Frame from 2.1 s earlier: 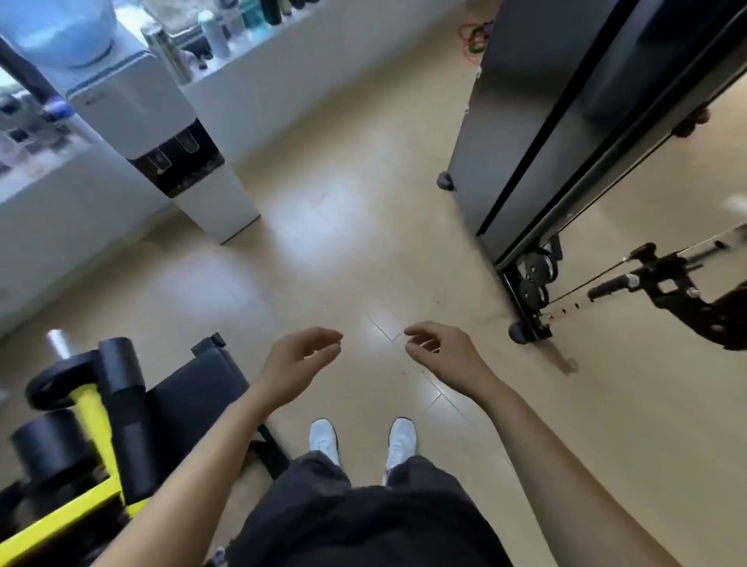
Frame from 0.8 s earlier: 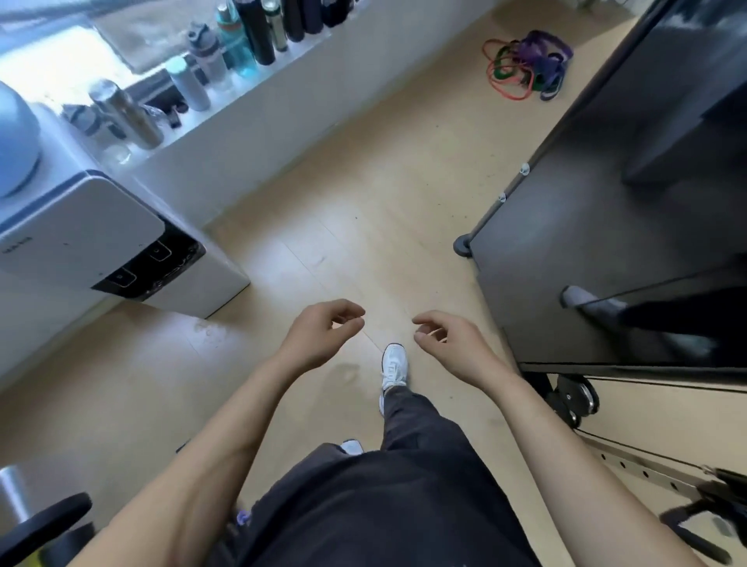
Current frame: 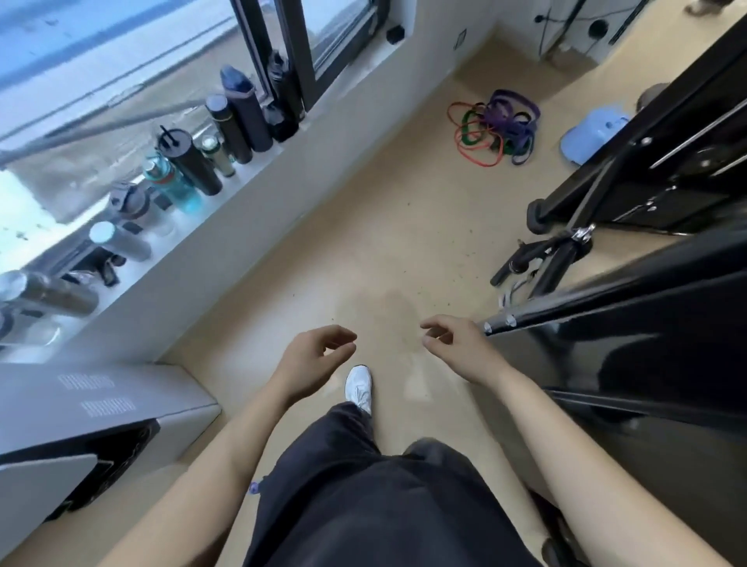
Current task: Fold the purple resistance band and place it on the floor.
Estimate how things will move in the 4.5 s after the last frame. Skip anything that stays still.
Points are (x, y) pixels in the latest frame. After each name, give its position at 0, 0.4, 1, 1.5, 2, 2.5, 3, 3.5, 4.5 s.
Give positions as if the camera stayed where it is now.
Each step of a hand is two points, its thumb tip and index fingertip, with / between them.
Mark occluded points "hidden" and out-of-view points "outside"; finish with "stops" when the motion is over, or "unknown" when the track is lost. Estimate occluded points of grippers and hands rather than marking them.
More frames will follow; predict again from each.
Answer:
left hand: (350, 346)/(356, 342) (386, 229)/(386, 232) (440, 79)/(435, 100) (494, 12)/(495, 20) outside outside outside outside (519, 125)/(521, 126)
right hand: (424, 340)/(419, 331) (441, 239)/(438, 234) (480, 118)/(475, 118) (541, 37)/(536, 41) outside outside outside outside (521, 114)/(516, 117)

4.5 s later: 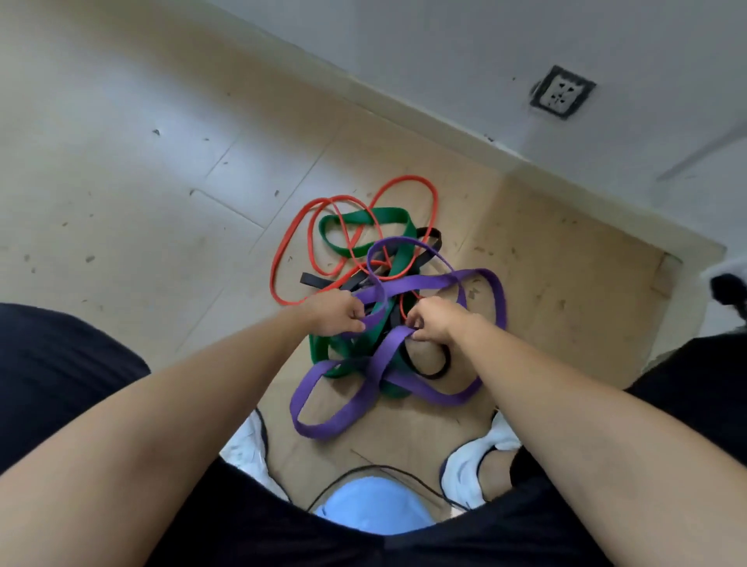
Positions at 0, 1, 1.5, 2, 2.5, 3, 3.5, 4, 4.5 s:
purple resistance band: (391, 339) (433, 289) (407, 137) (423, 225) (460, 125) (467, 94) (434, 99) (414, 122) (400, 157)
left hand: (360, 327)/(347, 328) outside outside outside outside outside outside outside outside
right hand: (412, 335)/(410, 329) outside outside (399, 37)/(390, 1) unknown

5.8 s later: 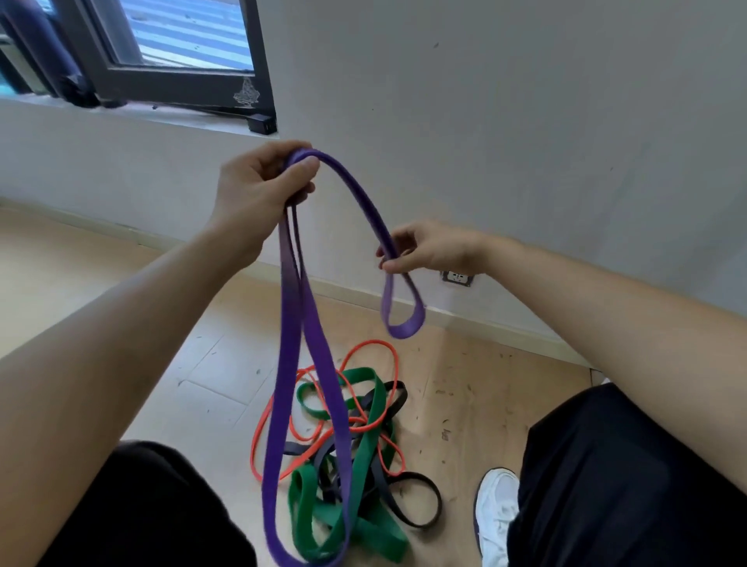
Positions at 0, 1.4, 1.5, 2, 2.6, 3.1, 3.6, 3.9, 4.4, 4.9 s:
purple resistance band: (298, 286) (312, 255) (307, 247) (325, 313) (386, 193) (315, 261) (351, 259) (352, 248) (360, 288) (379, 269)
left hand: (311, 166)/(309, 152) (307, 150)/(312, 148) (307, 137)/(314, 134) (338, 193)/(343, 184) (371, 277)/(365, 256) (326, 182)/(334, 178) (348, 213)/(351, 199) (345, 221)/(346, 211) (357, 218)/(361, 209) (333, 306)/(340, 300)
right hand: (386, 267)/(380, 256) (430, 191)/(419, 194) (412, 220)/(403, 219) (353, 192)/(349, 182) (431, 107)/(427, 110) (430, 226)/(425, 215) (363, 176)/(359, 172) (406, 143)/(399, 152) (364, 209)/(360, 197) (401, 163)/(400, 160)

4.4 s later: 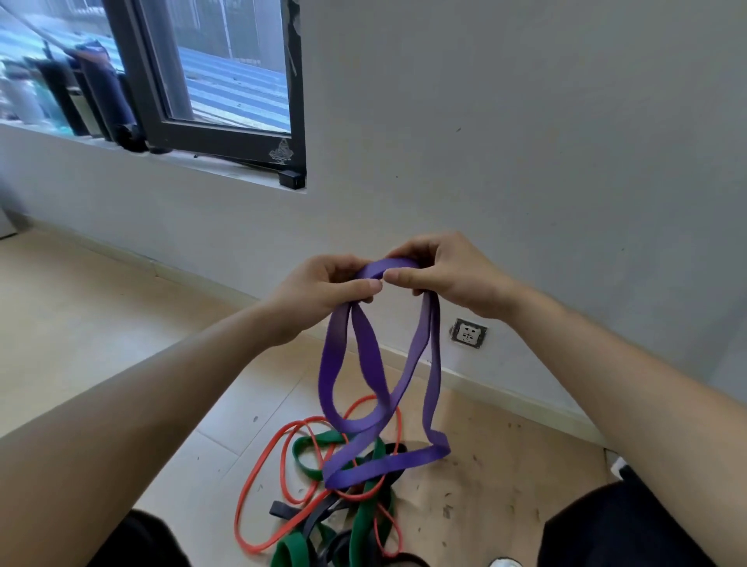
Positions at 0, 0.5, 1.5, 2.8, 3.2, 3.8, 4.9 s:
purple resistance band: (376, 351) (395, 332) (408, 314) (377, 375) (374, 358) (367, 340) (370, 339)
left hand: (379, 283)/(382, 274) (344, 364)/(352, 358) (287, 335)/(301, 316) (386, 307)/(387, 292) (365, 271)/(369, 256) (373, 271)/(374, 256) (379, 285)/(383, 263)
right hand: (386, 275)/(383, 263) (425, 236)/(423, 232) (459, 258)/(457, 258) (393, 311)/(388, 287) (396, 336)/(391, 322) (378, 269)/(383, 241) (393, 230)/(383, 208)

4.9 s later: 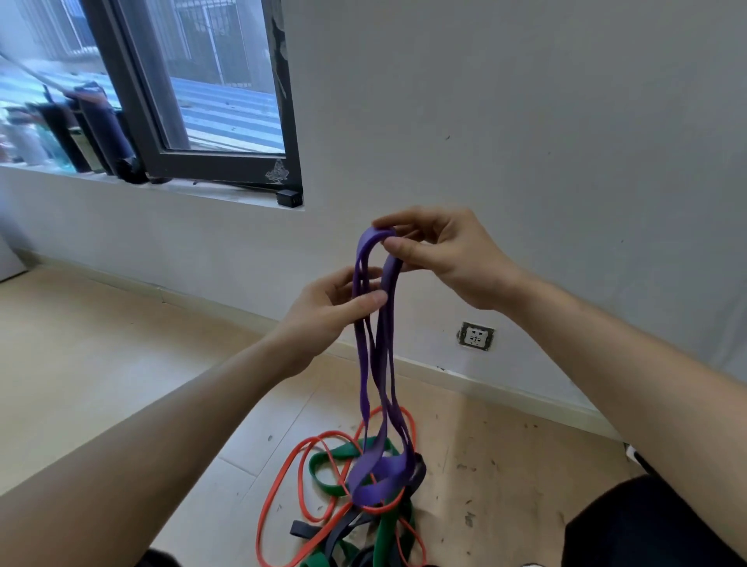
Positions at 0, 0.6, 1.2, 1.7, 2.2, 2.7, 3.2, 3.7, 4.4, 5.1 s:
purple resistance band: (376, 351) (383, 340) (351, 316) (348, 354) (361, 336) (374, 347) (366, 317) (370, 353) (369, 309) (376, 332)
left hand: (380, 297)/(384, 275) (411, 340)/(402, 312) (363, 316)/(357, 306) (369, 333)/(368, 321) (359, 324)/(354, 305) (384, 349)/(383, 326) (371, 307)/(371, 290) (380, 298)/(376, 277) (360, 287)/(365, 276) (377, 311)/(374, 293)
right hand: (390, 242)/(378, 222) (418, 230)/(405, 220) (459, 263)/(447, 245) (377, 346)/(367, 310) (390, 315)/(380, 302) (392, 283)/(381, 269) (451, 260)/(441, 257) (383, 303)/(376, 289) (414, 285)/(403, 282) (388, 307)/(385, 290)

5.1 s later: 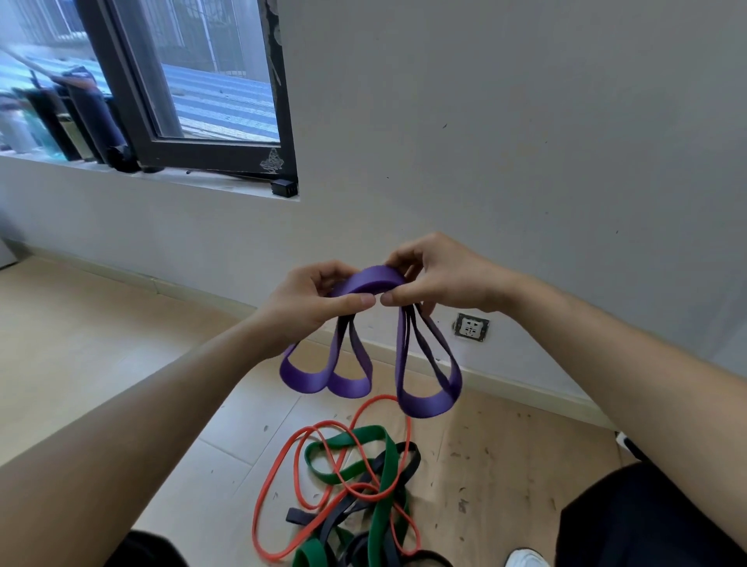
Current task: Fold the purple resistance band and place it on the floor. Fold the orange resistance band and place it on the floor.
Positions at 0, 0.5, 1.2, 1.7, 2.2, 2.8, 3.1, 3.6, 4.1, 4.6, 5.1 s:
purple resistance band: (371, 321) (377, 318) (349, 347) (349, 353) (374, 334) (382, 366) (386, 373) (389, 376) (384, 376) (390, 380) (390, 380)
orange resistance band: (333, 479) (333, 479) (333, 479) (333, 479) (333, 479) (333, 479) (333, 479) (333, 479) (333, 479) (333, 479) (367, 523)
left hand: (372, 300)/(369, 282) (410, 324)/(398, 281) (369, 336)/(372, 323) (378, 342)/(377, 300) (366, 353)/(368, 323) (366, 367)/(367, 360) (370, 372)/(370, 364) (383, 377)/(376, 358) (357, 392)/(350, 363) (372, 475)/(372, 459) (342, 528)/(347, 530)
right hand: (383, 297)/(380, 280) (395, 246)/(382, 218) (390, 337)/(372, 259) (389, 323)/(391, 303) (408, 330)/(410, 321) (393, 370)/(397, 366) (396, 377)/(399, 373) (400, 384)/(407, 371) (401, 403)/(412, 368) (418, 462)/(410, 458) (452, 515)/(452, 511)

